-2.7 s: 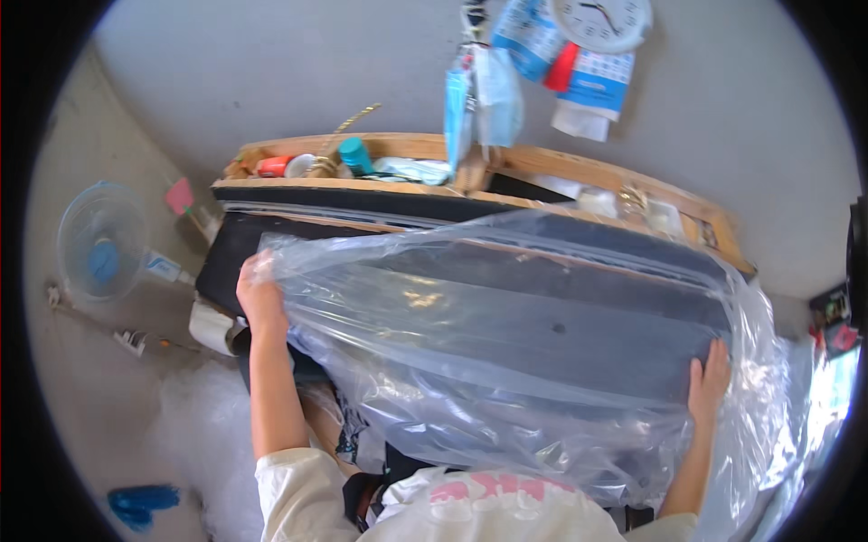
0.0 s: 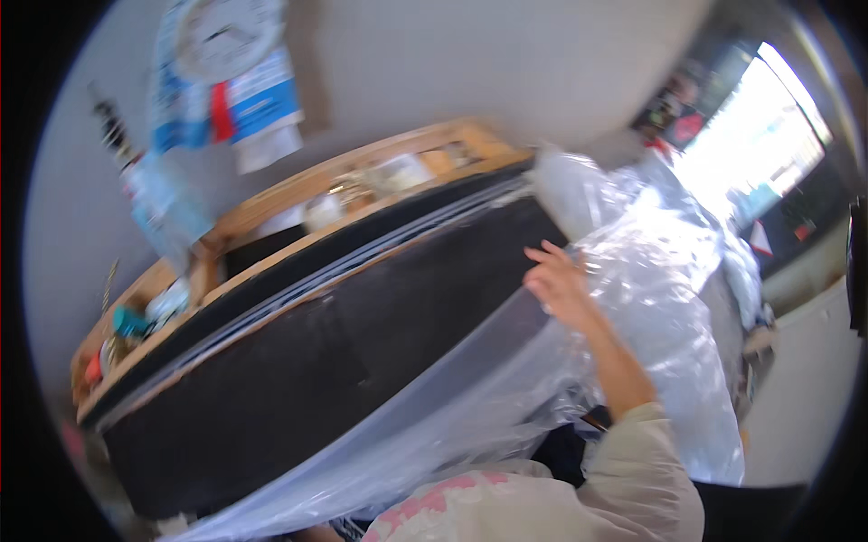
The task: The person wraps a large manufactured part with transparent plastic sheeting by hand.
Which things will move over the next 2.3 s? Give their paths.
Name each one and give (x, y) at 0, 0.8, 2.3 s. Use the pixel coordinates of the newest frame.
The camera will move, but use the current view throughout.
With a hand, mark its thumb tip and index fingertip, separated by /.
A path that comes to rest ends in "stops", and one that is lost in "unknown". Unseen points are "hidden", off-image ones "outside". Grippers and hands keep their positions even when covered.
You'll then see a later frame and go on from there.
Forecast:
transparent plastic sheeting: (468, 400) (312, 386) (511, 348)
left hand: (148, 535)/(145, 534) (125, 407)/(120, 409) (353, 330)/(353, 329)
right hand: (532, 284)/(531, 275) (548, 167)/(546, 180) (415, 335)/(413, 306)

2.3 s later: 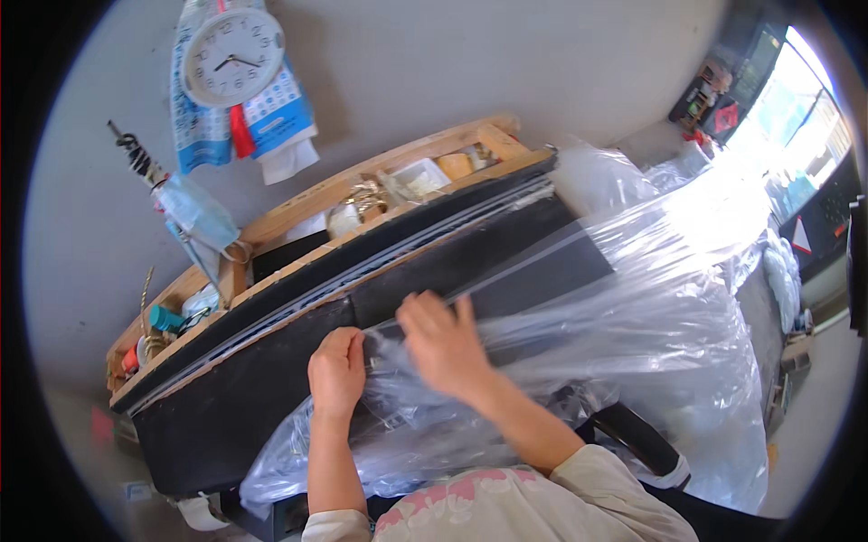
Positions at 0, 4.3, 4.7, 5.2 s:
transparent plastic sheeting: (509, 355) (470, 372) (451, 397) (467, 379)
left hand: (356, 337)/(357, 336) (202, 454)/(174, 428) (201, 507)/(194, 501) (345, 356)/(356, 356)
right hand: (414, 342)/(412, 314) (555, 233)/(564, 219) (404, 411)/(396, 401) (512, 317)/(521, 290)

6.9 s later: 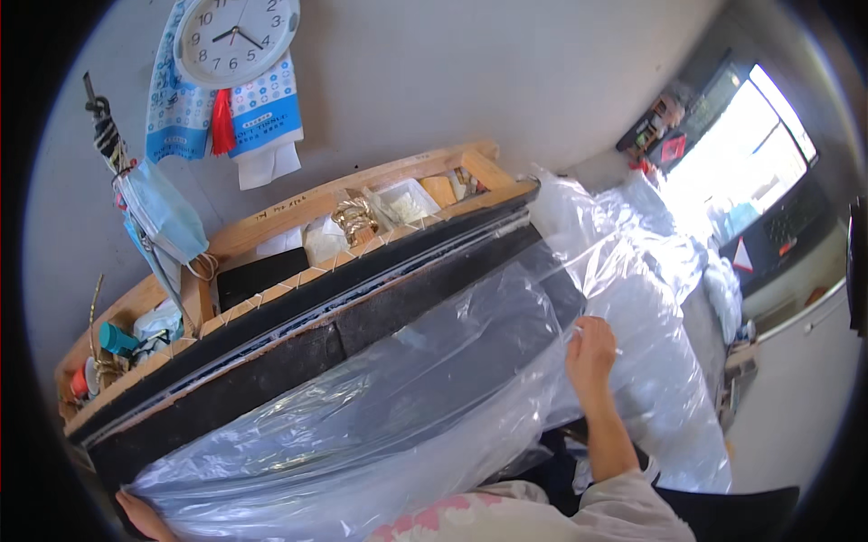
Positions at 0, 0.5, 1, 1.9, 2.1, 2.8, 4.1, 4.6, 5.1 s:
transparent plastic sheeting: (420, 413) (424, 415) (388, 446) (337, 389) (368, 413) (497, 389) (364, 462) (375, 422) (479, 463)
right hand: (558, 342)/(566, 332) (496, 314)/(510, 281) (557, 215)/(556, 207) (526, 204)/(526, 203) (517, 251)/(522, 229) (424, 435)/(419, 382) (600, 275)/(616, 231) (490, 402)/(495, 388) (708, 252)/(711, 216)

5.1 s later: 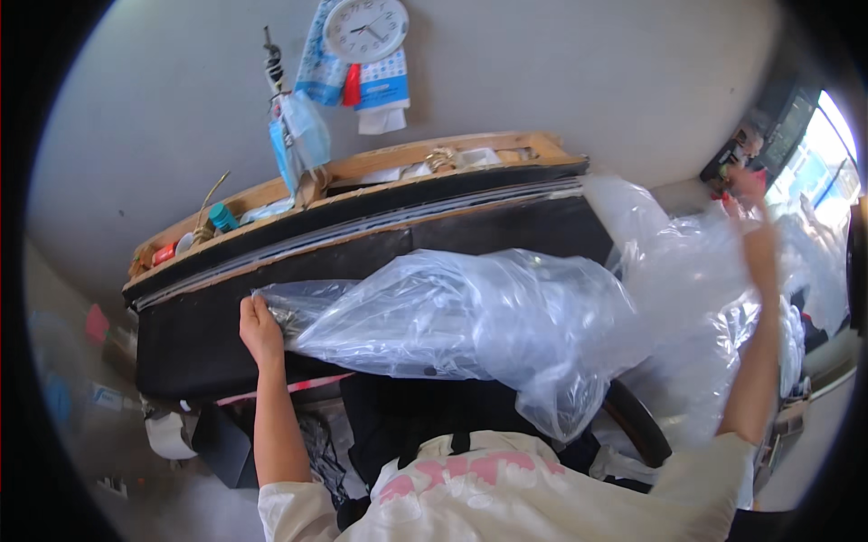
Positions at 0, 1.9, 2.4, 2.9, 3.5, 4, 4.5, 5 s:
transparent plastic sheeting: (502, 322) (488, 353) (461, 329) (427, 317) (371, 297) (419, 302) (487, 320) (482, 322)
right hand: (730, 208)/(731, 177) (643, 319)/(654, 312) (555, 253)/(569, 228) (601, 186)/(601, 183) (614, 174)/(609, 181) (583, 210)/(589, 192) (428, 309)/(430, 286) (384, 333)/(375, 318)

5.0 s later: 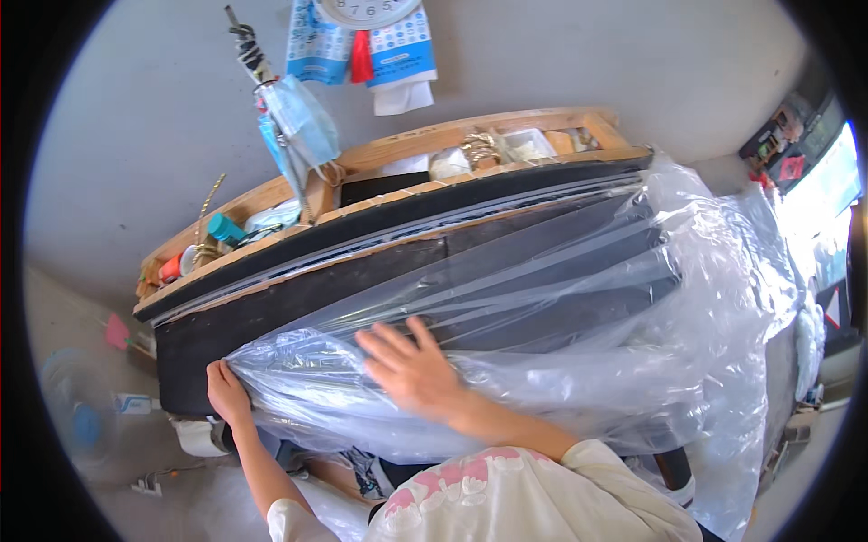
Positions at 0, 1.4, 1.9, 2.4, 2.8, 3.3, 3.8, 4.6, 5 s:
transparent plastic sheeting: (509, 346) (499, 364) (491, 352) (484, 379) (371, 357) (378, 314) (479, 343) (584, 347) (521, 331)
right hand: (403, 372)/(392, 357) (638, 350)/(656, 327) (586, 256)/(601, 230) (609, 211)/(609, 207) (640, 190)/(641, 190) (649, 166)/(640, 168) (620, 223)/(624, 209) (519, 358)/(518, 318) (631, 329)/(638, 330)

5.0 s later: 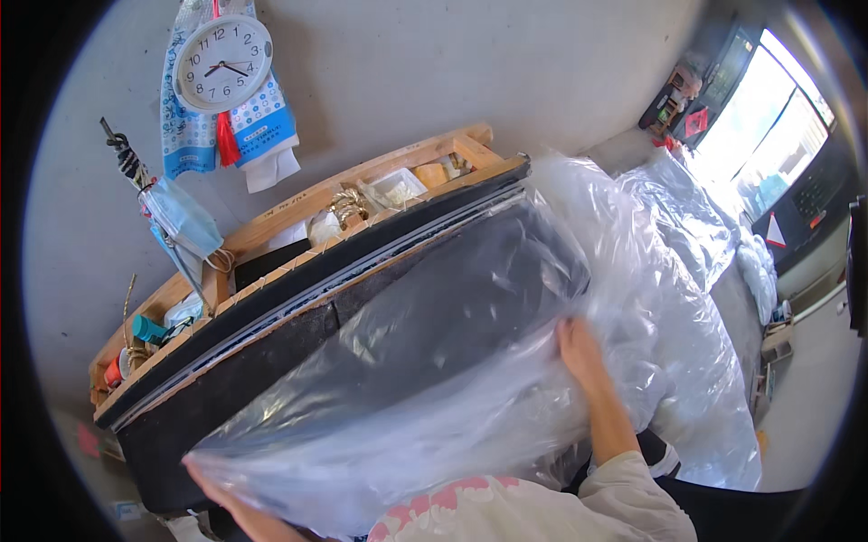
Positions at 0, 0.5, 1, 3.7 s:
transparent plastic sheeting: (434, 373) (384, 404) (286, 461) (392, 426)
left hand: (186, 463)/(193, 449) (161, 444)/(163, 443) (153, 455)/(162, 457) unknown
right hand: (551, 336)/(558, 334) (399, 381)/(380, 305) (333, 514)/(322, 497) (477, 252)/(477, 247)

